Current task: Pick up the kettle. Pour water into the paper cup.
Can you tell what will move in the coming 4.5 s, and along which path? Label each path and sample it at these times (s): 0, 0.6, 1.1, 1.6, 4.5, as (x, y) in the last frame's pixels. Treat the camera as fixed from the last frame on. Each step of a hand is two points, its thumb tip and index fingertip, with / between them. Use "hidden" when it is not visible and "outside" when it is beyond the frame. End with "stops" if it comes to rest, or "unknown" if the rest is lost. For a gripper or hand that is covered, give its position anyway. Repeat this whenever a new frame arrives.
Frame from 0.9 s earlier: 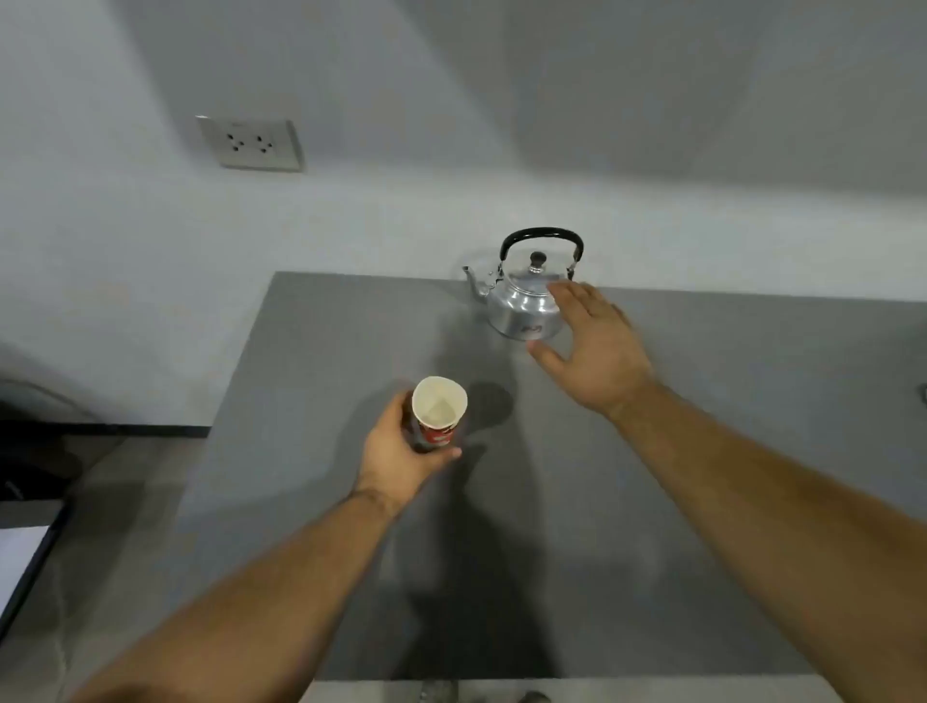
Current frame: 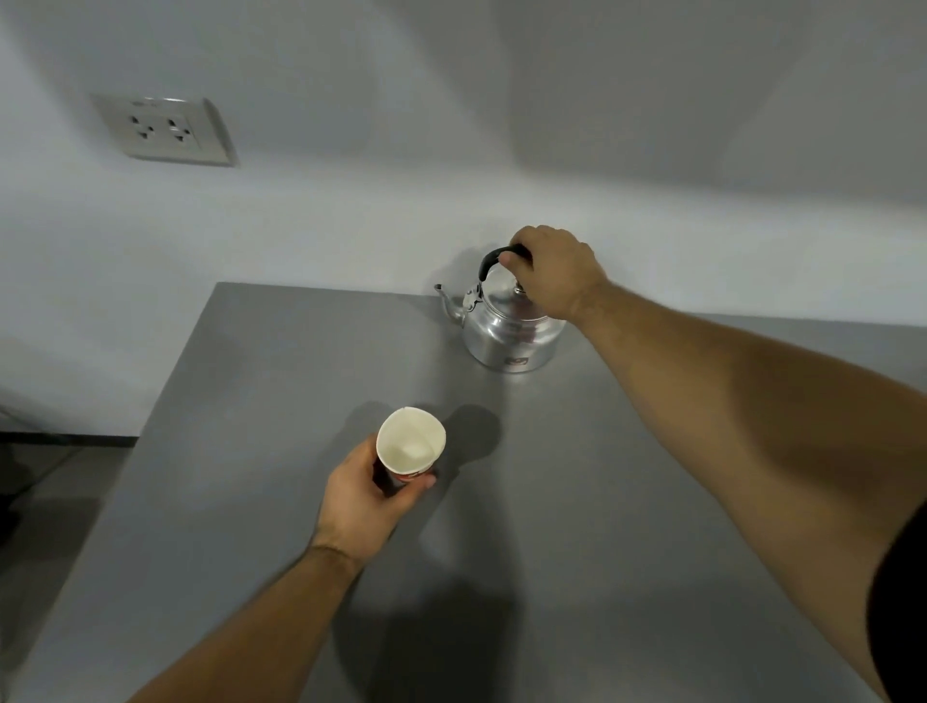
silver kettle with black handle: (513, 322) (551, 365) (557, 437) stops
right hand: (504, 255)/(513, 258) (545, 268)/(528, 269) (493, 336)/(481, 340) (457, 352)/(472, 375) (438, 370)/(476, 388)

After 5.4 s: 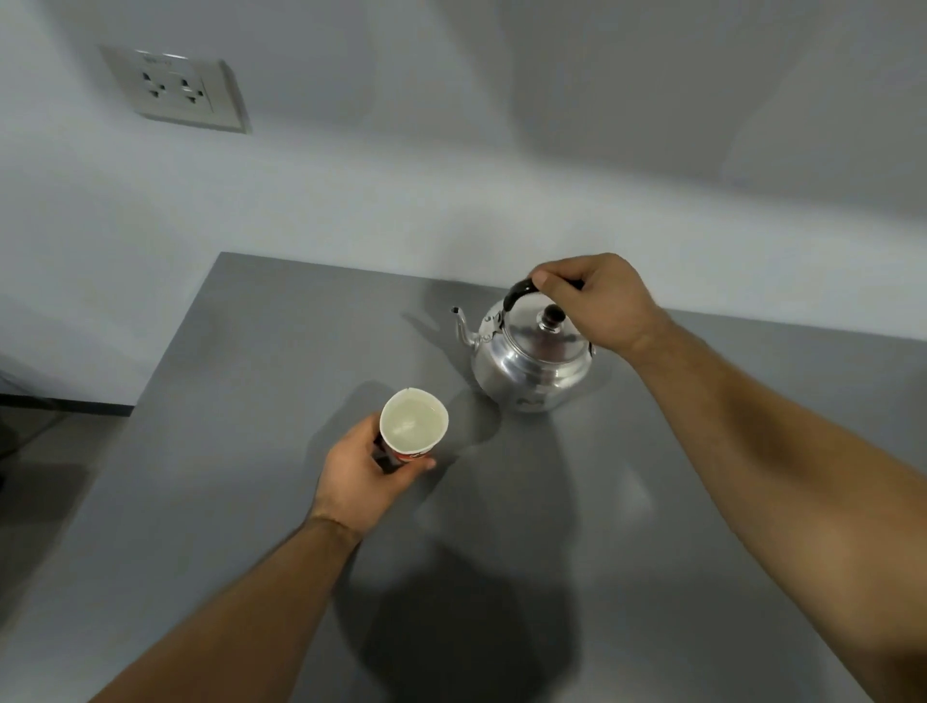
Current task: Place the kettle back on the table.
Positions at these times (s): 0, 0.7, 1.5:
silver kettle with black handle: (533, 354) (523, 306) (525, 310)
left hand: (432, 465)/(410, 422) (434, 465)/(412, 417) (412, 479)/(407, 425)
right hand: (539, 273)/(525, 278) (522, 221)/(511, 230) (539, 228)/(537, 205)

